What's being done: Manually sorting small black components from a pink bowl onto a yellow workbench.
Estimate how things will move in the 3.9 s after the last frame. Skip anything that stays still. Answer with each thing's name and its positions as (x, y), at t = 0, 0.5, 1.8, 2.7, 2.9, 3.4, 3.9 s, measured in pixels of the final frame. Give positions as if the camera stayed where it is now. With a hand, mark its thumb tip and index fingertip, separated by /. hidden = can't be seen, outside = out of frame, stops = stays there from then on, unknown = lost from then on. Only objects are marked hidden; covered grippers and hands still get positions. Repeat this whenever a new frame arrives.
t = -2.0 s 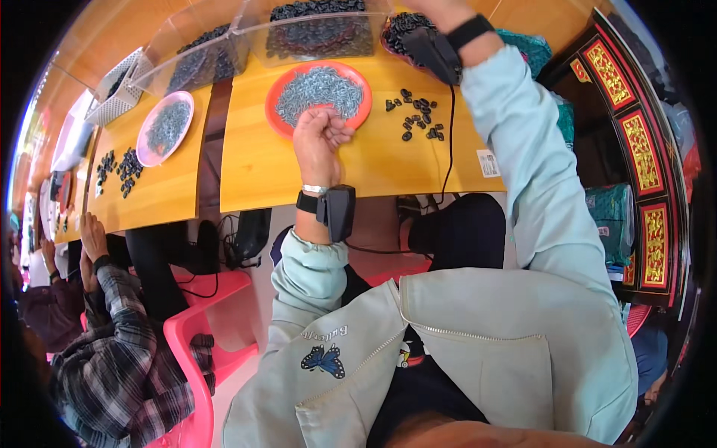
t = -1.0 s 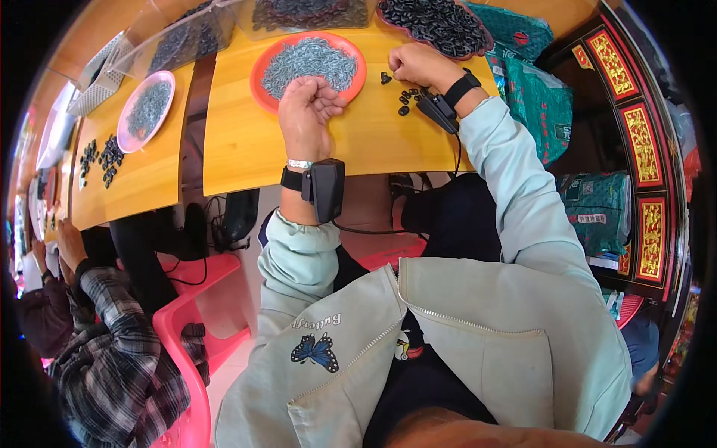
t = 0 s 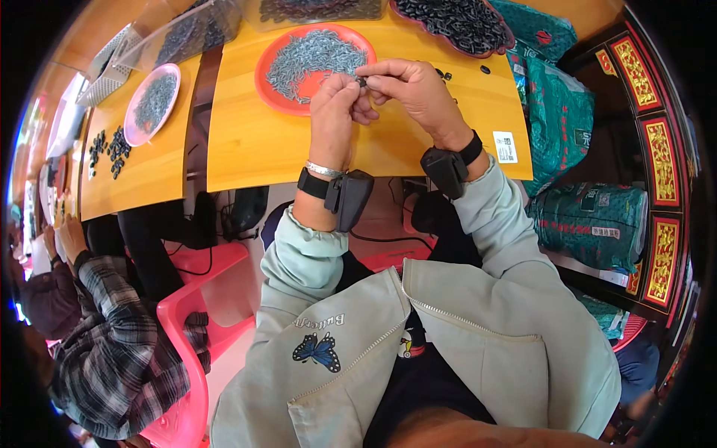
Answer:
red plate of small metal springs: (316, 69) (316, 69) (316, 69) (316, 69) (315, 65) (312, 67) (325, 91)
small black plastic component: (362, 82) (363, 88) (256, 83) (250, 82) stops
left hand: (354, 84)/(362, 92) (361, 88)/(364, 94) (252, 82)/(261, 84) (241, 83)/(249, 85) stops
right hand: (373, 81)/(359, 74) (371, 89)/(365, 86) (363, 59)/(359, 58) (330, 82)/(327, 79) (329, 83)/(331, 81) (333, 87)/(335, 86) (344, 103)/(343, 99)

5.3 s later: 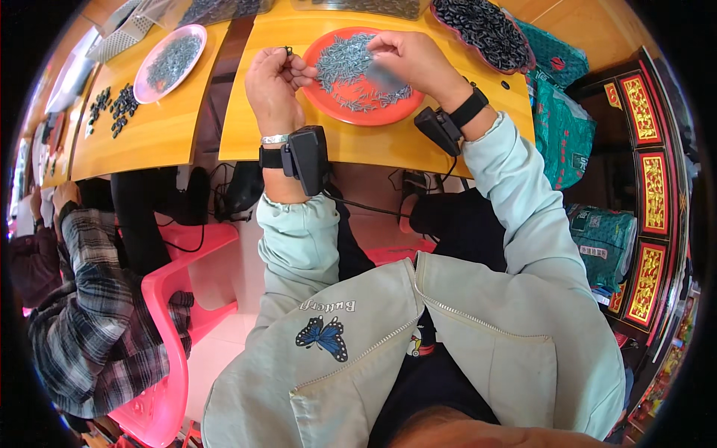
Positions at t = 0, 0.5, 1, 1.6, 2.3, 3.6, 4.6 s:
small black plastic component: (289, 50) (286, 51) (290, 56) (360, 56) (396, 75) stops
left hand: (275, 53)/(286, 57) (275, 53)/(284, 56) (280, 57)/(289, 60) (352, 55)/(360, 62) (393, 76)/(395, 80) (393, 83)/(391, 86) (392, 85)/(391, 88)
right hand: (375, 58)/(367, 56) (365, 86)/(363, 84) (365, 89)/(367, 85) (420, 56)/(411, 53) (414, 63)/(404, 59) (409, 75)/(402, 73) (404, 77)/(401, 77)

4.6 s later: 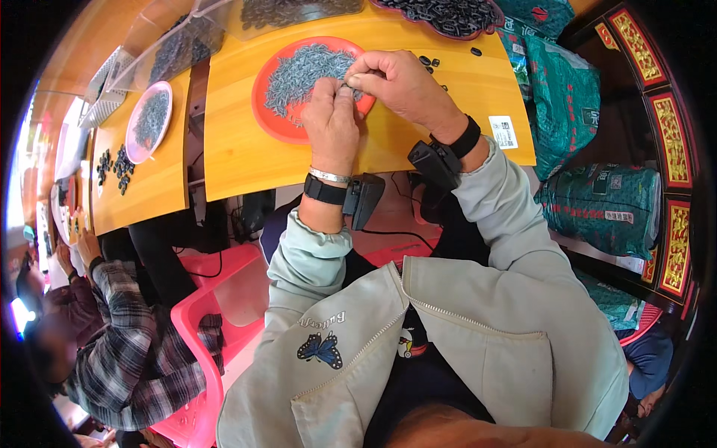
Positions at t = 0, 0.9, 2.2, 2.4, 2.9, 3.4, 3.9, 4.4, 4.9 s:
small black plastic component: (346, 84) (337, 82) (347, 83) (321, 81) (319, 85) (325, 85) (353, 90) (344, 89) (351, 91)
black oval plastic cap: hidden hidden hidden (403, 101) (396, 99) (390, 87) (367, 97) (353, 84) (365, 73)
left hand: (347, 91)/(348, 94) (331, 84)/(337, 89) (342, 86)/(348, 90) (319, 84)/(324, 87) (316, 89)/(321, 91) (321, 90)/(326, 91) (348, 93)/(355, 93) (339, 93)/(346, 90) (344, 94)/(354, 93)
right hand: (354, 81)/(354, 81) (348, 85)/(339, 74) (360, 75)/(351, 75) (402, 55)/(399, 53) (405, 100)/(403, 91) (397, 88)/(391, 81) (373, 94)/(359, 83) (360, 90)/(348, 75) (373, 75)/(351, 69)

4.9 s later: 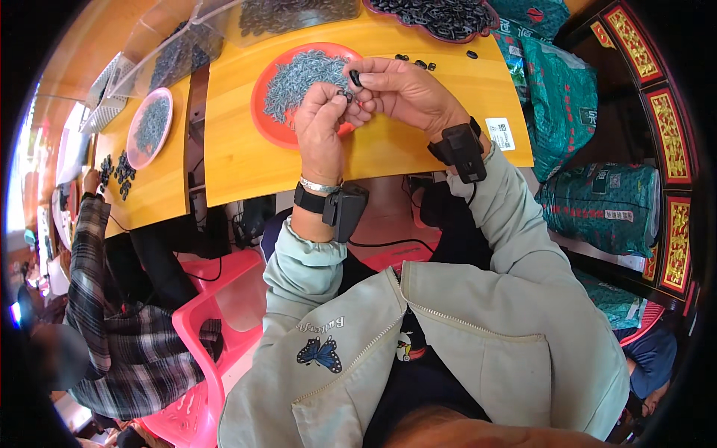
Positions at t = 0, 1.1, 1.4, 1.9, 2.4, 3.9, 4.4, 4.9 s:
black oval plastic cap: (355, 77) (348, 79) (345, 81) (346, 84) (344, 86) (337, 92) (341, 98) (342, 97)
left hand: (336, 98)/(346, 97) (339, 96)/(345, 99) (338, 98)/(345, 101) (341, 98)/(345, 103) (340, 96)/(343, 103) (325, 96)/(335, 107) (326, 94)/(338, 108) (329, 95)/(344, 102)
right hand: (365, 79)/(343, 74) (359, 79)/(345, 73) (357, 81)/(346, 76) (357, 84)/(344, 77) (355, 86)/(342, 79) (343, 105)/(335, 88) (343, 106)/(336, 92) (344, 105)/(340, 95)

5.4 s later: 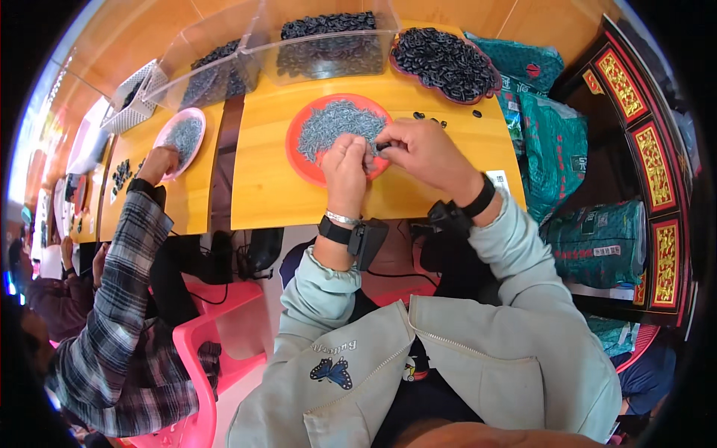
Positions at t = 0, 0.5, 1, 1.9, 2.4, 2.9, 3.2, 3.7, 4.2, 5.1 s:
small black plastic component: hidden hidden (398, 124) (345, 122) (351, 128) (347, 127) (349, 128) (320, 120) (266, 120) (284, 115)
left hand: (358, 138)/(366, 150) (332, 124)/(342, 134) (327, 124)/(337, 133) (335, 124)/(346, 130) (340, 128)/(350, 136) (339, 129)/(348, 134) (344, 131)/(351, 137) (312, 121)/(320, 125) (256, 121)/(265, 123) (279, 117)/(288, 120)
right hand: (387, 148)/(382, 138) (402, 24)/(400, 22) (402, 134)/(406, 130) (353, 117)/(348, 120) (357, 126)/(345, 125) (355, 127)/(350, 127) (357, 129)/(354, 126) (349, 123)/(344, 122) (336, 139)/(332, 135) (338, 113)/(336, 110)

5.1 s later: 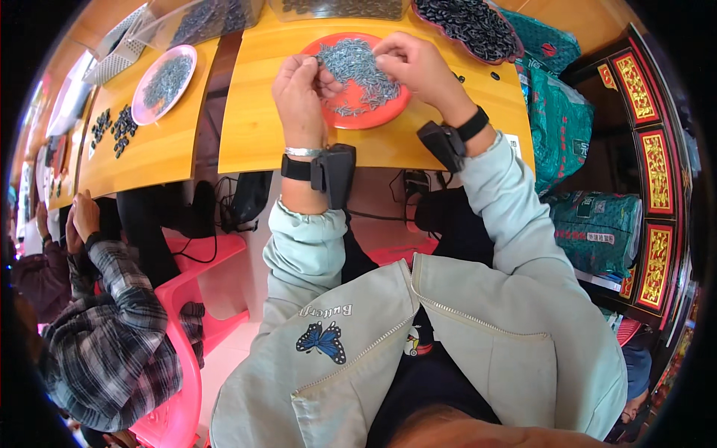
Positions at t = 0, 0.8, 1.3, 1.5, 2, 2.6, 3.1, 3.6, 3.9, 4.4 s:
small black plastic component: (315, 58) (390, 83) (397, 85) (399, 87) (401, 88) (402, 90) (399, 88) (379, 79) (376, 76) (384, 78)
left hand: (308, 59)/(319, 64) (387, 84)/(392, 90) (395, 87)/(396, 96) (395, 89)/(398, 99) (399, 90)/(400, 100) (397, 92)/(399, 100) (397, 90)/(400, 101) (377, 80)/(384, 86) (370, 77)/(377, 84) (379, 79)/(385, 87)
right hand: (380, 65)/(377, 60) (411, 72)/(401, 72) (409, 79)/(401, 81) (411, 83)/(404, 84) (413, 87)/(407, 87) (413, 87)/(408, 88) (407, 88)/(403, 89) (440, 62)/(433, 59) (460, 66)/(457, 59) (451, 74)/(448, 68)

